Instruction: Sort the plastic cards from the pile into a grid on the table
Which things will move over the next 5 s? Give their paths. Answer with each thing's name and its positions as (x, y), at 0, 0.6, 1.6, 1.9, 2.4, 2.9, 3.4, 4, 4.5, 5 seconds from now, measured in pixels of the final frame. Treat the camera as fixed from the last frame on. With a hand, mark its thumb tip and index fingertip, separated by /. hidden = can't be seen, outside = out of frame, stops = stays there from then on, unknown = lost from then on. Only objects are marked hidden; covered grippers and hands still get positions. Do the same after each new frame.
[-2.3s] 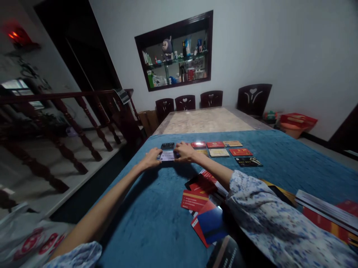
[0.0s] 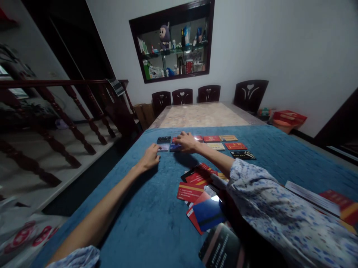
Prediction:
red card with gold text: hidden (196, 177) (199, 173) (200, 171) (196, 168) (195, 165) (197, 162) (199, 159) stops
left hand: (159, 155)/(163, 150) (185, 170)/(190, 169) (192, 174)/(195, 176) (193, 177)/(197, 173) (185, 169)/(191, 167) (184, 167)/(189, 160) (185, 168)/(191, 159) (189, 166)/(193, 153) (190, 167)/(196, 156) (191, 164)/(195, 157)
right hand: (179, 149)/(176, 146) (201, 165)/(197, 164) (208, 180)/(206, 176) (208, 174)/(205, 172) (206, 165)/(202, 166) (209, 164)/(199, 159) (207, 166)/(198, 157) (207, 165)/(201, 151) (208, 166)/(203, 153) (207, 164)/(204, 154)

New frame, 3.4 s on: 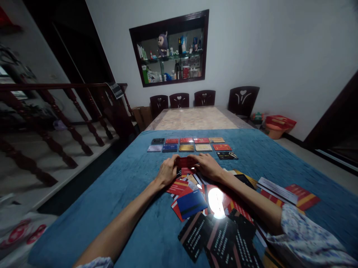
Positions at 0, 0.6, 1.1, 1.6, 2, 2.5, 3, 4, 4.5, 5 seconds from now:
red card with gold text: (186, 162) (188, 159) (189, 160) (189, 158) (187, 152) (186, 145) (186, 141) stops
left hand: (175, 167)/(180, 159) (179, 165)/(183, 154) (180, 166)/(185, 156) (180, 164)/(184, 157) (178, 157)/(183, 151) (178, 149)/(182, 145) (180, 144)/(182, 142) (181, 144)/(182, 143) (181, 144)/(183, 140) (181, 141)/(184, 140)
right hand: (195, 165)/(187, 157) (195, 164)/(190, 152) (196, 166)/(192, 154) (195, 164)/(193, 155) (195, 157)/(194, 152) (193, 149)/(193, 145) (194, 144)/(192, 141) (192, 142)/(192, 142) (193, 142)/(191, 140) (196, 139)/(193, 138)

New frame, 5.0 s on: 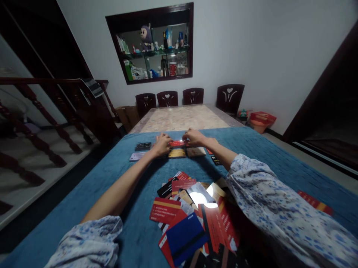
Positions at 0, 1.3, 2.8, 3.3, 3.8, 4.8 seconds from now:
dark red card with white text: (184, 185) (184, 181) (177, 177) (176, 171) (177, 168) (180, 165)
left hand: (170, 146)/(174, 144) (169, 187)/(181, 187) (167, 175)/(172, 175) (166, 173)/(172, 170) (166, 173)/(172, 163) (168, 172)/(174, 159)
right hand: (187, 143)/(183, 142) (187, 173)/(186, 176) (183, 171)/(184, 175) (186, 168)/(180, 165) (189, 169)/(181, 160) (191, 169)/(183, 157)

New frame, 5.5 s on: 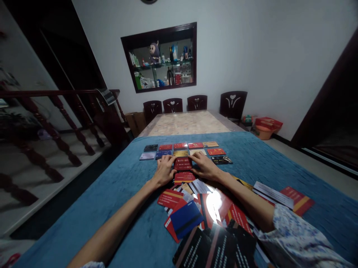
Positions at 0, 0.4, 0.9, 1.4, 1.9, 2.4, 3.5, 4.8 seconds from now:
dark red card with white text: (183, 164) (182, 164) (178, 162) (171, 156) (167, 149) stops
left hand: (174, 170)/(178, 159) (172, 171)/(178, 161) (169, 169)/(175, 160) (163, 163)/(169, 155) (159, 155)/(165, 149) (159, 149)/(163, 144) (160, 151)/(163, 149) (158, 151)/(163, 148)
right hand: (191, 169)/(186, 158) (189, 171)/(185, 159) (185, 168)/(182, 158) (179, 163)/(177, 155) (173, 155)/(174, 151) (171, 149)/(171, 145) (171, 151)/(172, 149) (173, 150)/(173, 149)

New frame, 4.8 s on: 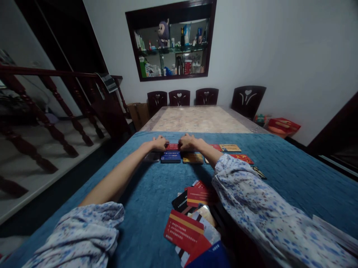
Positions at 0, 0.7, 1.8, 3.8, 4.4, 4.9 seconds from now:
dark red card with white text and gold stripe: (200, 197) (200, 197) (200, 197) (190, 192) (190, 186) (189, 180)
left hand: (163, 151)/(169, 147) (167, 147)/(170, 149) (174, 172)/(180, 173) (182, 193)/(187, 191) (178, 183)/(182, 185) (174, 180)/(178, 179)
right hand: (181, 150)/(181, 148) (183, 142)/(181, 144) (198, 167)/(195, 169) unknown

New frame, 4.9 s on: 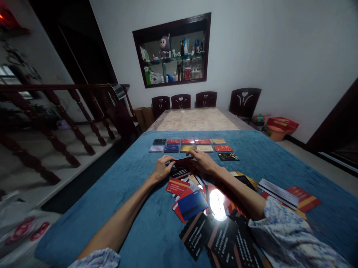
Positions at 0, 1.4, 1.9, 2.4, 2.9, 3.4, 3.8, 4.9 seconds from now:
dark red card with white text and gold stripe: (183, 161) (181, 160) (181, 159) (182, 160) (181, 161) (179, 158) (176, 153) (173, 141)
left hand: (174, 162)/(176, 162) (173, 166)/(178, 157) (174, 167)/(177, 155) (174, 167)/(178, 156) (173, 167)/(178, 157) (171, 163)/(176, 156) (168, 158)/(173, 151) (166, 144)/(171, 140)
right hand: (191, 160)/(185, 156) (192, 164)/(185, 155) (190, 164)/(185, 153) (189, 165)/(185, 154) (189, 167)/(185, 156) (188, 164)/(185, 156) (184, 158)/(182, 153) (179, 144)/(179, 142)

